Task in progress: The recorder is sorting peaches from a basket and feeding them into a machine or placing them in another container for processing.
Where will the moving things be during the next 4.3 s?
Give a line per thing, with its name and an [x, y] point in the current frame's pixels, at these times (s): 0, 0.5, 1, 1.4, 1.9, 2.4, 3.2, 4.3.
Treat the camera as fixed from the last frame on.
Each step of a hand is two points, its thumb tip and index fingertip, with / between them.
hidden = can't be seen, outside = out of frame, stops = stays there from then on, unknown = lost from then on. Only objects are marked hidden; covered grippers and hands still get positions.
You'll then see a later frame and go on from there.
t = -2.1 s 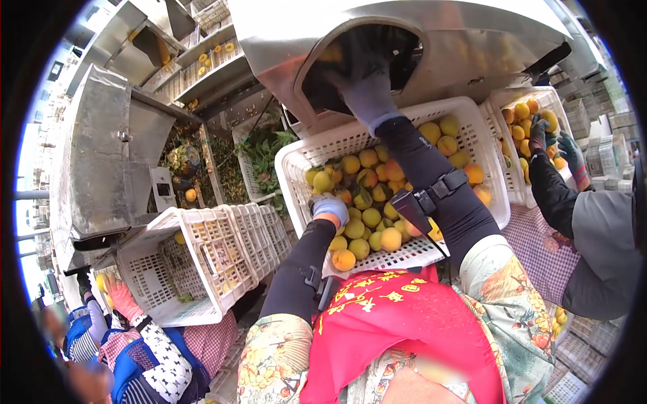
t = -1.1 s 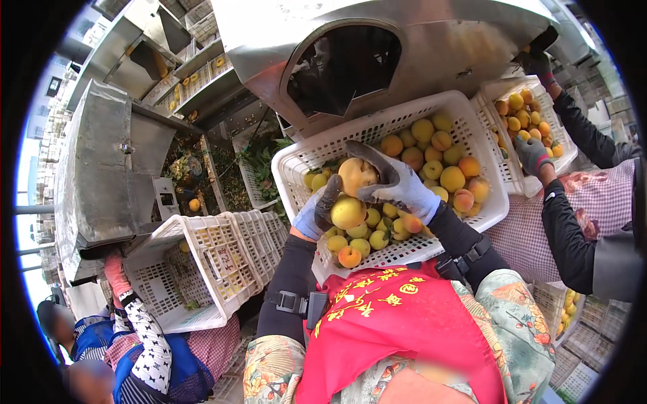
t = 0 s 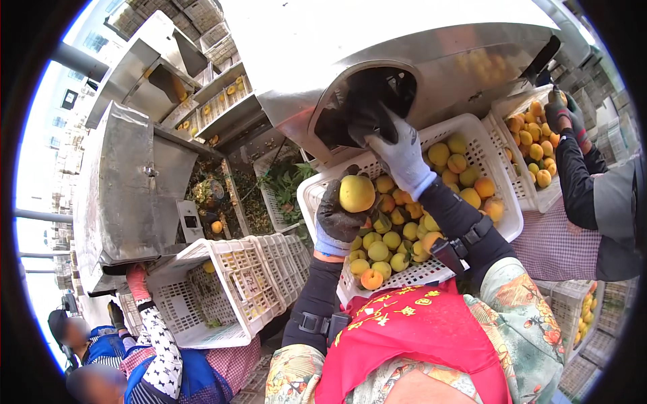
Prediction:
yellow-green peach: [356, 193] [358, 181] [355, 172] [359, 141] hidden hidden hidden hidden
golden peach: hidden hidden hidden hidden hidden [459, 194] [422, 194] [369, 176]
large yellow peach: [469, 198] [469, 198] [469, 198] [469, 198] [469, 198] [469, 198] [419, 227] [333, 206]
left hand: [360, 201]/[348, 172] [336, 180]/[351, 166] [382, 202]/[357, 163] [351, 186]/[362, 180] [398, 255]/[389, 235] [433, 237]/[445, 227] [409, 221]/[418, 213] [321, 215]/[342, 183]
right hand: [361, 142]/[370, 103] [366, 207]/[370, 151] [360, 200]/[371, 138] [359, 164]/[377, 119] [391, 190]/[380, 163] [466, 214]/[467, 182] [428, 197]/[423, 182] [365, 201]/[377, 146]

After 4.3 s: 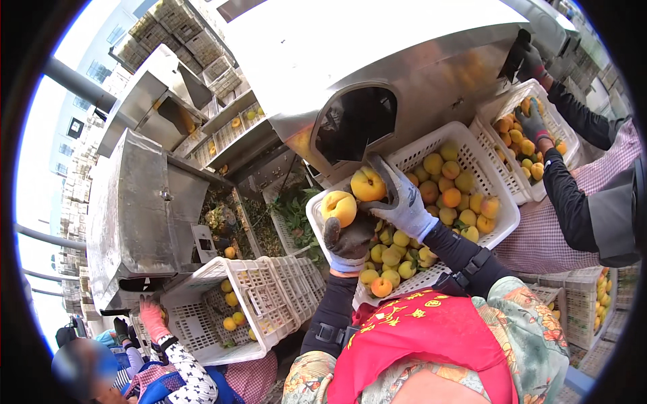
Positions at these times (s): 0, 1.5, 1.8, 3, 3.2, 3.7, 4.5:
large yellow peach: [339, 208] [337, 118] hidden hidden hidden hidden hidden
orange-red peach: hidden hidden [410, 204] [381, 191] [372, 174] [354, 155] hidden
left hand: [329, 222]/[347, 194] [376, 209]/[378, 209] [416, 232]/[404, 207] [362, 194]/[380, 182] [356, 193]/[370, 185] [375, 209]/[375, 204] [404, 230]/[399, 214]
right hand: [368, 208]/[374, 157] [344, 144]/[352, 110] [417, 181]/[411, 164] [378, 215]/[382, 163] [366, 195]/[372, 148] [360, 171]/[359, 131] [421, 210]/[415, 192]

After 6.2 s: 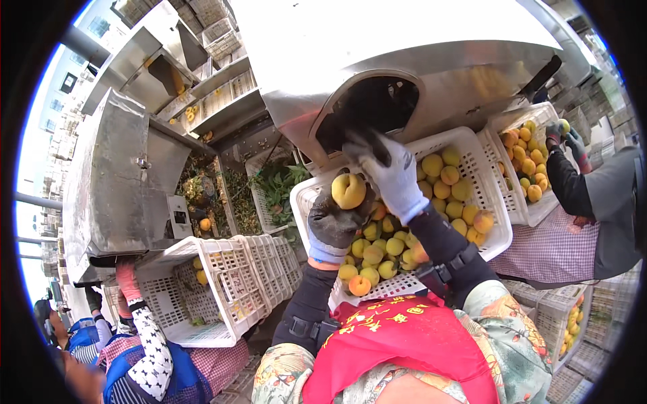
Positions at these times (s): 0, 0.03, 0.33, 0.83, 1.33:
creased yellow peach: [349, 191] [342, 192] [354, 167] hidden hidden
left hand: [360, 205]/[350, 182] [358, 205]/[346, 181] [331, 184]/[341, 163] [360, 196]/[359, 193] [406, 208]/[390, 193]
right hand: [343, 171]/[355, 128] [342, 189]/[352, 144] [348, 193]/[368, 138] [368, 132]/[377, 97] [394, 191]/[411, 166]

